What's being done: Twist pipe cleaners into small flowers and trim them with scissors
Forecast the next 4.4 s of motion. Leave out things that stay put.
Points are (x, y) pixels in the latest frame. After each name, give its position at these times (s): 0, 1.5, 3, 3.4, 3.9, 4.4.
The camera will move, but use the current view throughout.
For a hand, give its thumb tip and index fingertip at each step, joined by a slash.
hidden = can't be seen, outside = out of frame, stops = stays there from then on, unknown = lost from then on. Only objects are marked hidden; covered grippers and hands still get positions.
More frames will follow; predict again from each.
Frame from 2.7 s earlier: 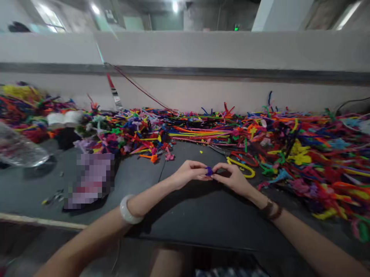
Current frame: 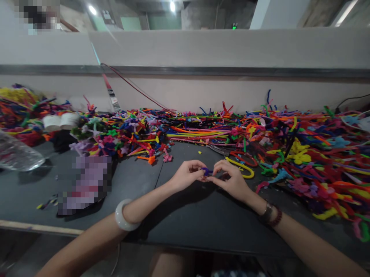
left hand: (209, 173)/(208, 170) (208, 179)/(210, 178) (208, 172)/(207, 170) (208, 176)/(208, 174) stops

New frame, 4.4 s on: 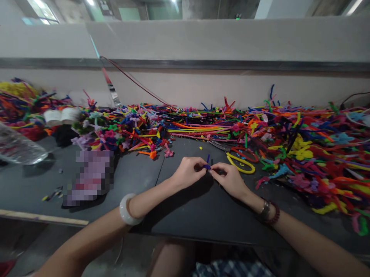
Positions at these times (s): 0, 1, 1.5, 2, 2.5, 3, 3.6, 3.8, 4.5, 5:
left hand: (206, 169)/(210, 168) (209, 165)/(210, 161) (206, 167)/(210, 166) (205, 168)/(211, 166) (208, 170)/(211, 169) (208, 165)/(209, 162) (206, 166)/(210, 165) (206, 167)/(209, 166) (209, 166)/(211, 160) (207, 165)/(210, 161)

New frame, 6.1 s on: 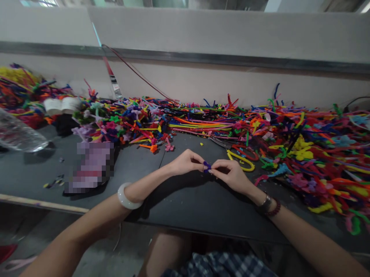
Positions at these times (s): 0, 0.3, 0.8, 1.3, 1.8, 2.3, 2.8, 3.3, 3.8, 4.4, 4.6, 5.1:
purple pipe cleaner flower: (207, 166) (208, 159) (210, 160) (210, 160) (209, 168) (211, 158) (210, 162) (208, 169) (209, 162) stops
left hand: (206, 168)/(208, 168) (210, 165)/(213, 162) (207, 162)/(210, 161) (207, 161)/(210, 161) (209, 170)/(209, 169) (211, 165)/(213, 158) (209, 162)/(210, 163) (210, 171)/(210, 171) (211, 163)/(210, 162) (208, 165)/(209, 163) (208, 167)/(209, 165) (207, 166)/(210, 168)
right hand: (211, 170)/(210, 173) (212, 165)/(211, 167) (213, 163)/(211, 163) (212, 164)/(210, 167) (212, 173)/(211, 175) (215, 164)/(215, 166) (213, 166)/(213, 168) (211, 173)/(211, 174) (210, 168)/(211, 168) stops

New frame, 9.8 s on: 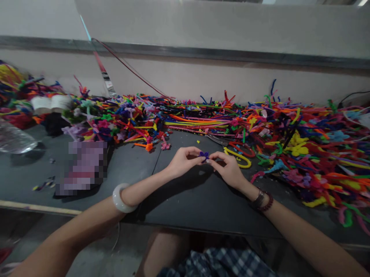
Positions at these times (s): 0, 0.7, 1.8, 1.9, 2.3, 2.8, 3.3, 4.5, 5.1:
purple pipe cleaner flower: (205, 155) (204, 162) (204, 159) (205, 160) (204, 163) (204, 165) (205, 157) stops
left hand: (206, 158)/(205, 157) (204, 164)/(206, 165) (204, 162)/(206, 160) (205, 162)/(206, 161) (204, 165)/(206, 164) (204, 167)/(207, 167) (205, 159)/(206, 157) (205, 160)/(206, 158) (205, 161)/(208, 161)
right hand: (209, 160)/(207, 161) (206, 166)/(206, 169) (208, 162)/(207, 164) (208, 162)/(207, 164) (209, 165)/(207, 168) (207, 167)/(206, 169) (209, 160)/(208, 162) (208, 162)/(206, 164) (206, 163)/(206, 166)

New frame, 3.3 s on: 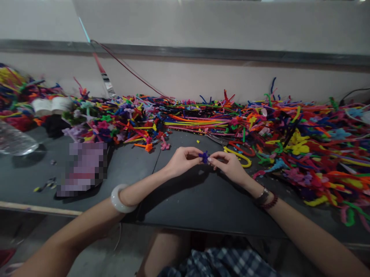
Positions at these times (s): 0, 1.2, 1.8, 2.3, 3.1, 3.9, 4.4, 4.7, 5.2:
left hand: (204, 159)/(206, 156) (205, 160)/(205, 158) (205, 161)/(208, 160) (201, 149)/(207, 156) (205, 156)/(203, 159) (205, 163)/(206, 162) (205, 161)/(207, 157) stops

